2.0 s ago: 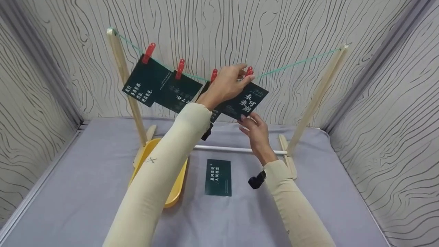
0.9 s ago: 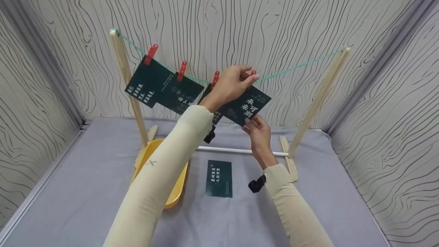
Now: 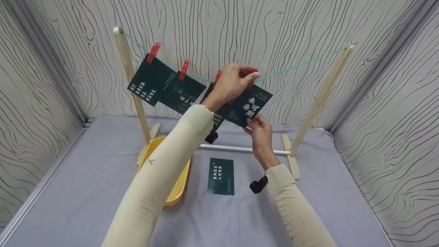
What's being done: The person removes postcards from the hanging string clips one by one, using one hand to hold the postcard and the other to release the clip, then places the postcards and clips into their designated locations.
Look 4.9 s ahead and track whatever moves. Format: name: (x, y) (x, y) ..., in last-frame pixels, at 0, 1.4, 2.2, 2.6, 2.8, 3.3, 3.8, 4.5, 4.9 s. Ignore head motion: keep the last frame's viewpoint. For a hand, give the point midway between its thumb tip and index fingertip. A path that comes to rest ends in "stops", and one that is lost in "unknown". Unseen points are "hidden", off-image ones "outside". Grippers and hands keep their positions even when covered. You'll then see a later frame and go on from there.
dark green postcard with large white characters: (248, 105) (246, 106) (246, 108) (244, 112) (245, 113) (245, 120) (244, 127) (235, 139) (228, 143)
red clothespin: (253, 78) (255, 75) (260, 67) (261, 68) (261, 70) (260, 79) (255, 93) (246, 104) (239, 115)
left hand: (264, 80) (267, 75) (272, 65) (274, 66) (275, 69) (273, 81) (267, 98) (259, 115) (249, 126)
right hand: (252, 123) (250, 123) (251, 126) (250, 129) (250, 130) (252, 136) (250, 142) (245, 151) (238, 158)

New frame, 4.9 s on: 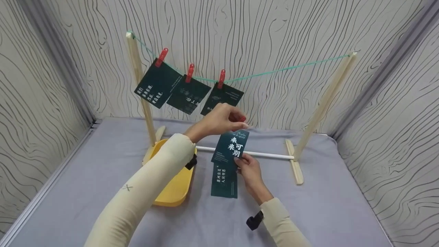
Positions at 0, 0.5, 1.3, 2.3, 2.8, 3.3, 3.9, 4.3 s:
dark green postcard with large white characters: (230, 147) (229, 155) (226, 172) (225, 175) stops
red clothespin: (241, 119) (234, 126) (213, 131) (198, 145) (192, 151) (189, 152) (185, 154) (185, 154)
left hand: (252, 131) (244, 137) (224, 142) (206, 152) (202, 161) (195, 160) (190, 164) (189, 169)
right hand: (241, 162) (240, 169) (237, 184) (236, 187) (237, 187) (238, 187) (239, 190) (237, 192)

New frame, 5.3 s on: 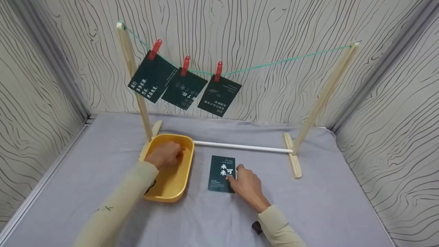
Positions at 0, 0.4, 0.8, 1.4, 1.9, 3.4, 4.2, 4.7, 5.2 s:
left hand: (186, 165) (187, 164) (186, 160) (195, 148) (199, 142) (202, 131) (205, 124) (209, 115) (211, 107)
right hand: (238, 179) (237, 176) (235, 171) (232, 164) (230, 161) (233, 154) (232, 147) (236, 140) (235, 138)

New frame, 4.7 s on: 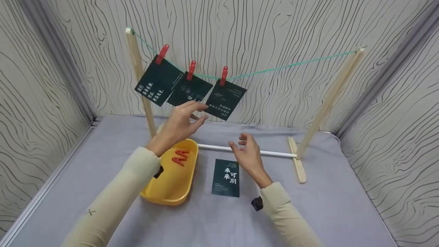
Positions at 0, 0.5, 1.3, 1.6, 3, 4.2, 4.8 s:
left hand: (214, 119) (216, 111) (220, 96) (220, 92) (226, 84) (231, 79) (233, 79)
right hand: (240, 144) (239, 141) (233, 132) (234, 129) (233, 121) (229, 117) (229, 117)

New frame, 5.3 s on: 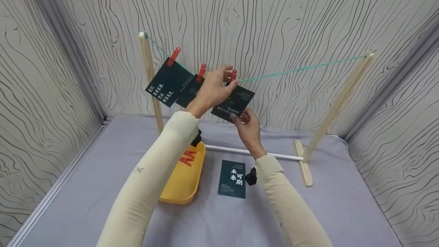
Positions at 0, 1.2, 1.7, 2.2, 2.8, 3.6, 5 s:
dark green postcard with small white text: (233, 104) (232, 107) (233, 107) (232, 108) (232, 109) (233, 111) (236, 114)
red clothespin: (233, 76) (232, 80) (232, 82) (232, 84) (233, 82) (236, 75) (237, 67)
left hand: (241, 81) (242, 82) (242, 82) (243, 82) (243, 80) (246, 73) (247, 65)
right hand: (239, 118) (241, 119) (241, 121) (241, 121) (241, 122) (242, 126) (243, 131)

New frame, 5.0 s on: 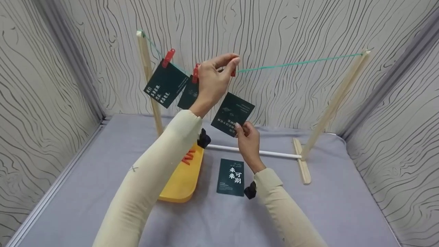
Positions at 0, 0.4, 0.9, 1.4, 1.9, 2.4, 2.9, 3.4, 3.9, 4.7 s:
dark green postcard with small white text: (233, 115) (234, 115) (233, 119) (233, 123) (234, 128) (231, 134) (232, 140) (232, 144) (232, 146) (231, 152)
red clothespin: (234, 67) (236, 67) (237, 75) (234, 91) (230, 93) (228, 98) (224, 103) (218, 109) (210, 117) (199, 132)
left hand: (244, 65) (246, 65) (247, 74) (245, 94) (242, 100) (240, 105) (236, 110) (229, 117) (220, 124) (211, 140)
right hand: (241, 131) (241, 132) (241, 135) (241, 138) (242, 143) (241, 148) (242, 154) (242, 158) (241, 159) (242, 163)

